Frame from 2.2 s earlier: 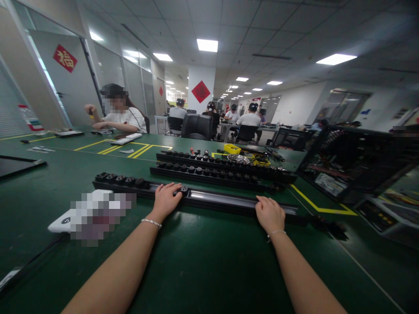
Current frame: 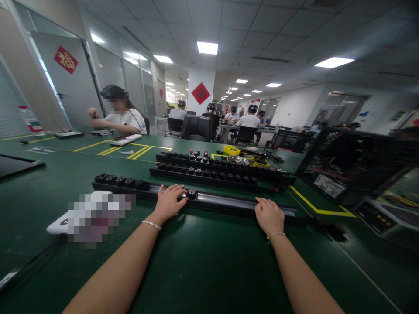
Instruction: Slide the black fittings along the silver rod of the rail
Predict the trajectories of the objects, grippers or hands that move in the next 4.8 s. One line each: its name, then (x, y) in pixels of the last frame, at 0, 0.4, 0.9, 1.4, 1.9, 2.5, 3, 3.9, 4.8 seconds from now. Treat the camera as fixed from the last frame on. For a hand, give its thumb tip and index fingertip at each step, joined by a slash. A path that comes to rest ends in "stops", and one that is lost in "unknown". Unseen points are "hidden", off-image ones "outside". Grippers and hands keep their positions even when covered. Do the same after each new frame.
small black fitting: (192, 193) (193, 193) (195, 193) (196, 194) (197, 194) (198, 195) (200, 195) (203, 195) (204, 195)
left hand: (186, 198)/(188, 194) (186, 199)/(188, 195) (188, 200)/(190, 194) (190, 202)/(191, 194) (190, 203)/(192, 195) (192, 204)/(193, 195) (192, 205)/(195, 195) (193, 205)/(198, 195) (194, 206)/(199, 196)
right hand: (260, 205)/(256, 198) (260, 204)/(256, 198) (260, 204)/(256, 198) (260, 204)/(256, 198) (260, 205)/(256, 198) (260, 204)/(256, 198) (260, 205)/(256, 198) (228, 210)/(223, 201) (214, 212)/(207, 201)

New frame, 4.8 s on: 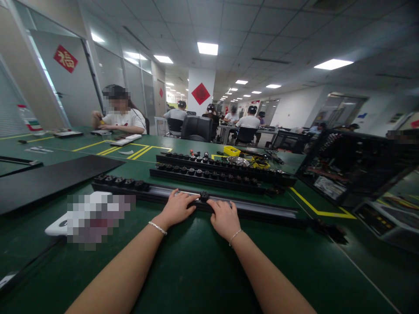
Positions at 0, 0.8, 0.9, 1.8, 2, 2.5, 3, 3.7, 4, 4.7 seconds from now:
small black fitting: (204, 196) (205, 196) (206, 196) (209, 197) (210, 197) (211, 197) (212, 197) (213, 198) stops
right hand: (214, 214)/(207, 202) (215, 214)/(208, 202) (216, 214)/(208, 203) (219, 213)/(211, 203) (219, 213)/(212, 203) (220, 212)/(213, 204) (221, 211)/(214, 204) (222, 210)/(216, 204) stops

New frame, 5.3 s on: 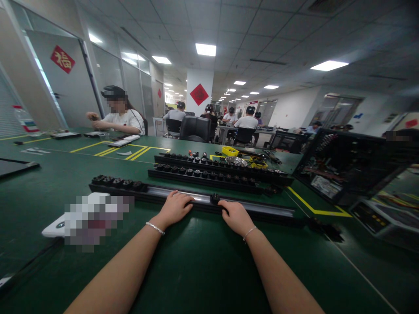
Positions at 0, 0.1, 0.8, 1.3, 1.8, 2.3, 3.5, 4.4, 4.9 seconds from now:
small black fitting: (215, 198) (216, 198) (217, 198) (219, 199) (221, 200) (222, 200) (225, 200) (228, 200) (230, 201)
right hand: (224, 210)/(217, 205) (224, 210)/(217, 205) (226, 212)/(220, 206) (229, 212)/(221, 206) (231, 212)/(223, 206) (232, 212)/(223, 206) (236, 213)/(227, 206) (238, 213)/(230, 208) (240, 214)/(233, 209)

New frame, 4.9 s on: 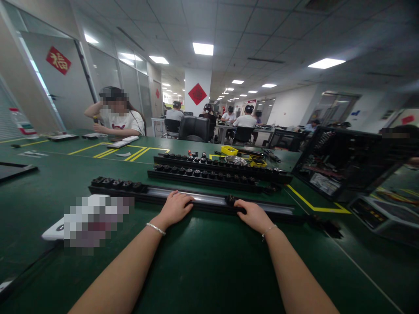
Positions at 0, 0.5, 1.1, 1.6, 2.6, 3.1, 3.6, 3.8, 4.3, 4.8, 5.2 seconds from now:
small black fitting: (230, 200) (230, 199) (232, 200) (233, 200) (236, 201) (237, 201) (238, 201) (238, 201) (237, 200) (239, 200) (241, 201)
right hand: (240, 212)/(234, 207) (240, 212)/(234, 208) (241, 213)/(235, 208) (242, 212)/(237, 209) (244, 213)/(241, 210) (244, 213)/(242, 211) (245, 212)/(243, 211) (246, 213)/(242, 210) (247, 215)/(240, 208) (248, 214)/(241, 208) (250, 214)/(243, 208)

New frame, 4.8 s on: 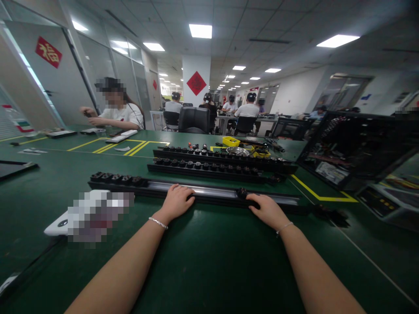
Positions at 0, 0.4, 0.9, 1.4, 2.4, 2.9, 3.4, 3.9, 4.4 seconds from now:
small black fitting: (242, 192) (244, 192) (245, 193) (246, 193) (247, 193) (249, 193) (249, 193) (250, 194) (253, 194)
right hand: (251, 206)/(244, 199) (253, 206)/(246, 200) (255, 207)/(247, 200) (256, 207)/(248, 200) (258, 206)/(250, 200) (258, 206)/(251, 201) (259, 206)/(252, 201) (261, 207)/(253, 200) (263, 207)/(257, 201)

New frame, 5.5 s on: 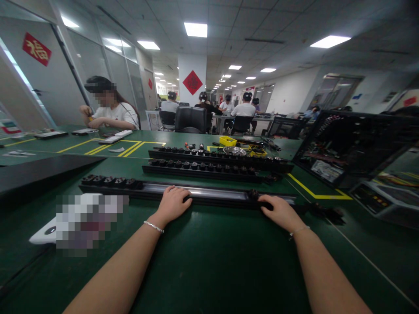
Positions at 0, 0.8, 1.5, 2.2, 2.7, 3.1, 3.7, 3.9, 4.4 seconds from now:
small black fitting: (253, 194) (257, 195) (259, 195) (260, 195) (263, 195) (263, 195) (269, 196) (270, 195) (273, 195)
right hand: (263, 207)/(257, 202) (265, 206)/(260, 203) (267, 206)/(263, 203) (271, 206)/(264, 203) (275, 206)/(267, 203) (269, 197)/(270, 193) (262, 195)/(269, 187) (264, 195)/(270, 187) (265, 195)/(273, 189)

